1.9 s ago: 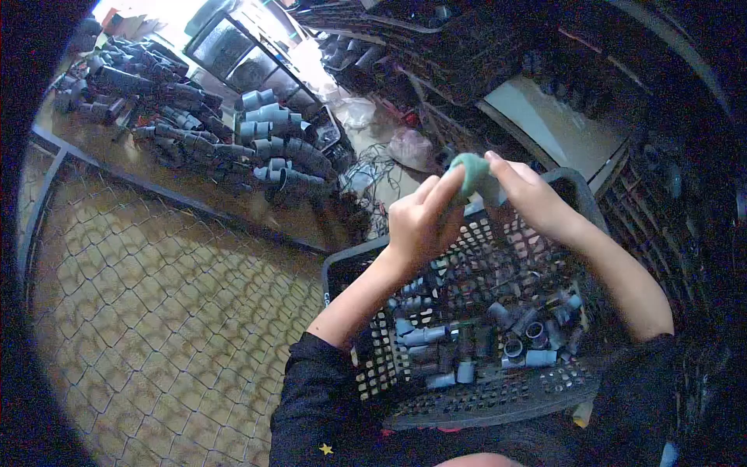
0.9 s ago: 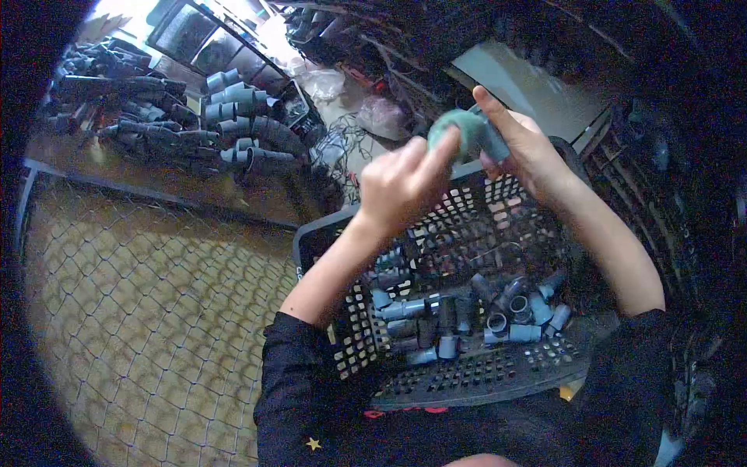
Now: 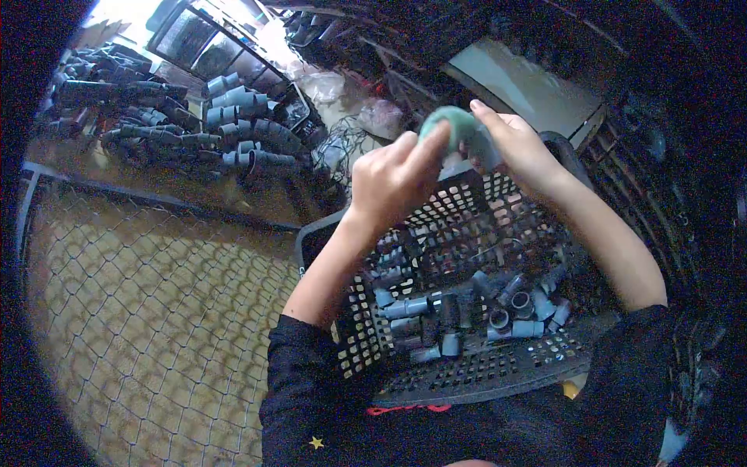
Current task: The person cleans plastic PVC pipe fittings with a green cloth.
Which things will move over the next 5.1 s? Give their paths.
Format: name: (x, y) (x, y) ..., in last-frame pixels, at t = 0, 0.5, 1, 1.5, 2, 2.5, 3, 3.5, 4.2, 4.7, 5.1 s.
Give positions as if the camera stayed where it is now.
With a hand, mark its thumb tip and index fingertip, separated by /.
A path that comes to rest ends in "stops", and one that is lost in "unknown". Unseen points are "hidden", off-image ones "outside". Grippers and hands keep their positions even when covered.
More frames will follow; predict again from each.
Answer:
green cloth: (449, 127) (479, 153) (478, 154) (457, 137) (480, 170) (457, 131) (485, 155) (485, 161) (459, 131) (491, 167) (464, 143)
grey PVC pipe fitting: (482, 145) (469, 131) (476, 129) (483, 143) (477, 122) (482, 141) (474, 128) (478, 122) (486, 140) (470, 129) (454, 124)
left hand: (429, 157)/(443, 124) (454, 174)/(471, 148) (461, 178)/(477, 156) (441, 164)/(455, 134) (451, 189)/(470, 163) (446, 165)/(457, 131) (458, 179)/(480, 151) (463, 186)/(485, 161) (442, 160)/(455, 125) (465, 185)/(488, 164) (449, 172)/(464, 144)
right hand: (475, 96)/(455, 135) (465, 105)/(462, 131) (477, 99)/(464, 117) (469, 110)/(457, 111) (478, 96)/(461, 109) (472, 101)/(455, 117) (469, 100)/(457, 123) (483, 95)/(469, 116) (472, 104)/(461, 125) (470, 102)/(459, 129) (468, 107)/(455, 133)

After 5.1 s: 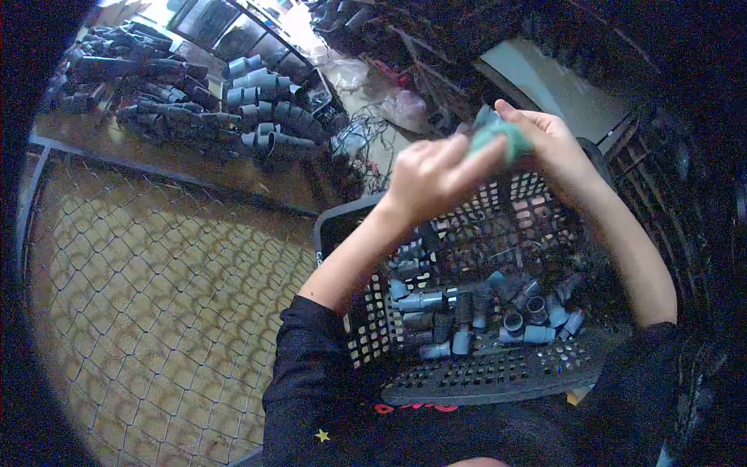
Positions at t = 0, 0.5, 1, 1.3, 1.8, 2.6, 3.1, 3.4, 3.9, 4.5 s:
green cloth: (498, 140) (474, 121) (512, 162) (492, 140) (487, 134) (502, 153) (515, 171) (479, 119) (468, 124) (457, 124)
grey PVC pipe fitting: (490, 119) (510, 128) (498, 125) (493, 121) (510, 128) (494, 125) (502, 127) (504, 151) (559, 63) hidden
left hand: (481, 167)/(500, 140) (462, 150)/(472, 118) (486, 176)/(507, 157) (473, 167)/(489, 138) (469, 160)/(481, 133) (480, 178)/(499, 155) (488, 186)/(512, 167) (464, 147)/(466, 112) (466, 142)/(459, 121) (456, 140)/(448, 122)
right hand: (505, 104)/(489, 129) (507, 99)/(497, 121) (507, 98)/(490, 125) (501, 105)/(490, 129) (509, 93)/(494, 126) (497, 107)/(491, 135) (508, 93)/(488, 131) (499, 105)/(480, 144) (539, 63)/(554, 63) (576, 65)/(590, 67)

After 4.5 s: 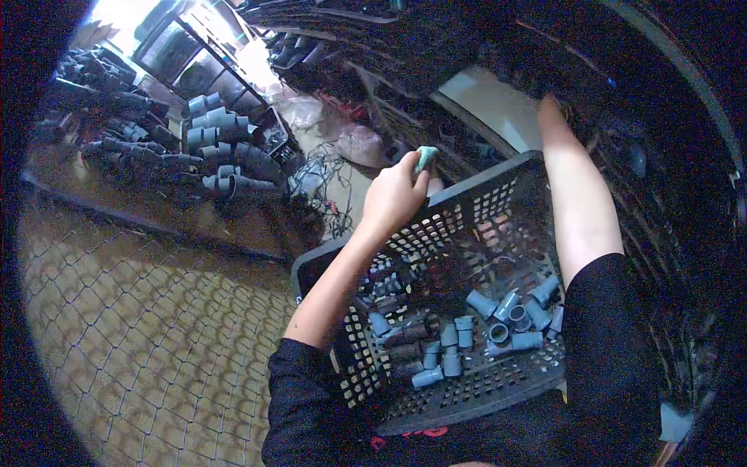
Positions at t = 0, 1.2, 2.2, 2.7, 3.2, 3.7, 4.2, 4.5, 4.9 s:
green cloth: (426, 158) (438, 162) (394, 142) (458, 159) (468, 171) (440, 148) (459, 166) (465, 172) (455, 164)
grey PVC pipe fitting: hidden hidden (469, 133) (458, 139) (457, 143) (468, 159) (452, 139) (449, 146) (450, 140)
left hand: (427, 173)/(416, 156) (439, 176)/(428, 158) (398, 163)/(391, 136) (441, 184)/(451, 151) (450, 207)/(467, 172) (439, 183)/(442, 151) (450, 202)/(459, 169) stops
right hand: (531, 87)/(544, 87) (460, 292)/(474, 281) (479, 116)/(453, 148) (484, 133)/(464, 146) (473, 127)/(439, 143) (468, 127)/(439, 161) (469, 120)/(451, 166) (459, 138)/(438, 152) (466, 132)/(446, 145)

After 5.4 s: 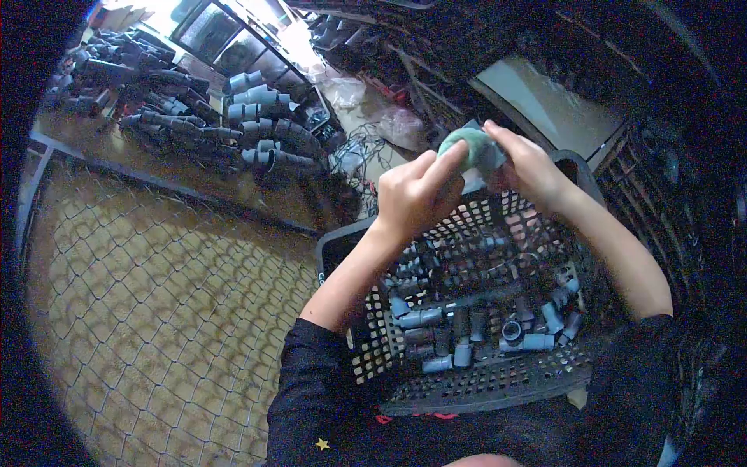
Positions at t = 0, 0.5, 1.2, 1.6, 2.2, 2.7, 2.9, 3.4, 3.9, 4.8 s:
green cloth: (467, 149) (486, 170) (494, 171) (478, 154) (485, 165) (461, 150) (498, 176) (452, 134) (499, 171) (484, 160)
left hand: (459, 177)/(467, 148) (469, 192)/(485, 169) (471, 198)/(488, 171) (460, 180)/(471, 148) (469, 191)/(485, 165) (456, 178)/(463, 154) (469, 197)/(489, 170) (449, 170)/(449, 132) (474, 200)/(488, 163) (469, 188)/(486, 159)
right hand: (487, 125)/(466, 149) (481, 124)/(469, 142) (482, 125)/(463, 129) (488, 122)/(461, 120) (491, 133)/(464, 122) (486, 126)/(468, 129) (493, 108)/(464, 131) (484, 130)/(461, 132) (501, 101)/(468, 136) (489, 106)/(475, 138)

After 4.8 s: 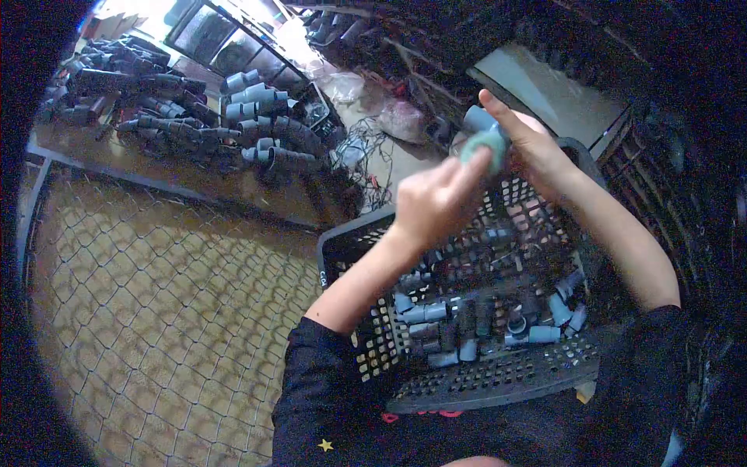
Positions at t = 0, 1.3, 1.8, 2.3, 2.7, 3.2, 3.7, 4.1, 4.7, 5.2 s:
green cloth: (483, 151) (474, 137) (459, 130) (442, 118) (456, 130) (457, 130) (455, 131) (458, 132) (451, 124) (432, 126)
grey PVC pipe fitting: (484, 124) (489, 133) (469, 116) (476, 120) (478, 126) (476, 125) (483, 129) (479, 133) (479, 137) (499, 92)
left hand: (469, 180)/(485, 150) (469, 169)/(474, 137) (462, 167)/(456, 126) (441, 151)/(437, 118) (448, 159)/(455, 128) (450, 161)/(453, 127) (451, 162)/(456, 129) (442, 158)/(455, 129) (452, 158)/(453, 126) (432, 148)/(427, 124)
right hand: (486, 95)/(474, 128) (490, 114)/(465, 115) (479, 132)/(459, 107) (476, 145)/(459, 108) (474, 154)/(463, 98) (479, 133)/(460, 113) (482, 138)/(472, 115) (474, 157)/(475, 109) (489, 158)/(474, 101) (506, 107)/(494, 83)

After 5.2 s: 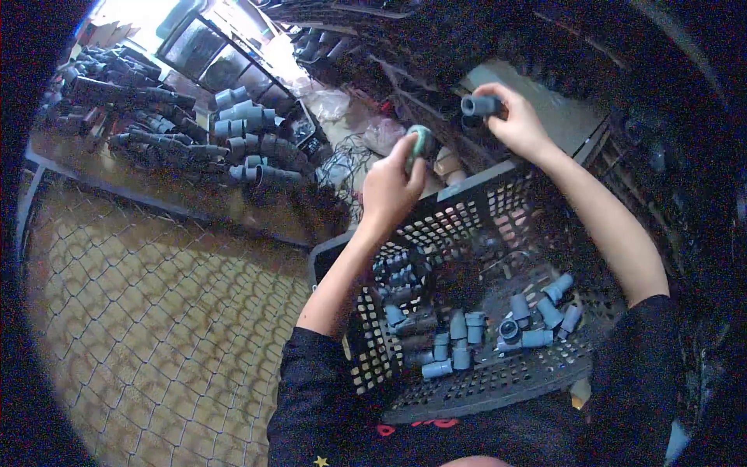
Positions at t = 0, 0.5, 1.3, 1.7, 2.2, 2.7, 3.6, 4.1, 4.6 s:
green cloth: (418, 141) (441, 151) (438, 155) (441, 158) (441, 159) (438, 152) (444, 146) (449, 141) (426, 128)
grey PVC pipe fitting: hidden hidden hidden hidden hidden (465, 278) (450, 134) (451, 122) (457, 136)
left hand: (418, 163)/(413, 139) (435, 171)/(434, 147) (433, 173)/(429, 152) (441, 173)/(438, 150) (435, 175)/(434, 156) (436, 174)/(433, 144) (439, 175)/(443, 144) (440, 171)/(437, 134) (431, 161)/(431, 135)
right hand: (489, 120)/(478, 97) (540, 76)/(546, 71) (541, 69)/(548, 72) (452, 224)/(449, 206) (490, 272)/(481, 265) (480, 281)/(479, 266) (460, 137)/(440, 141) (466, 123)/(447, 129) (466, 127)/(443, 124)

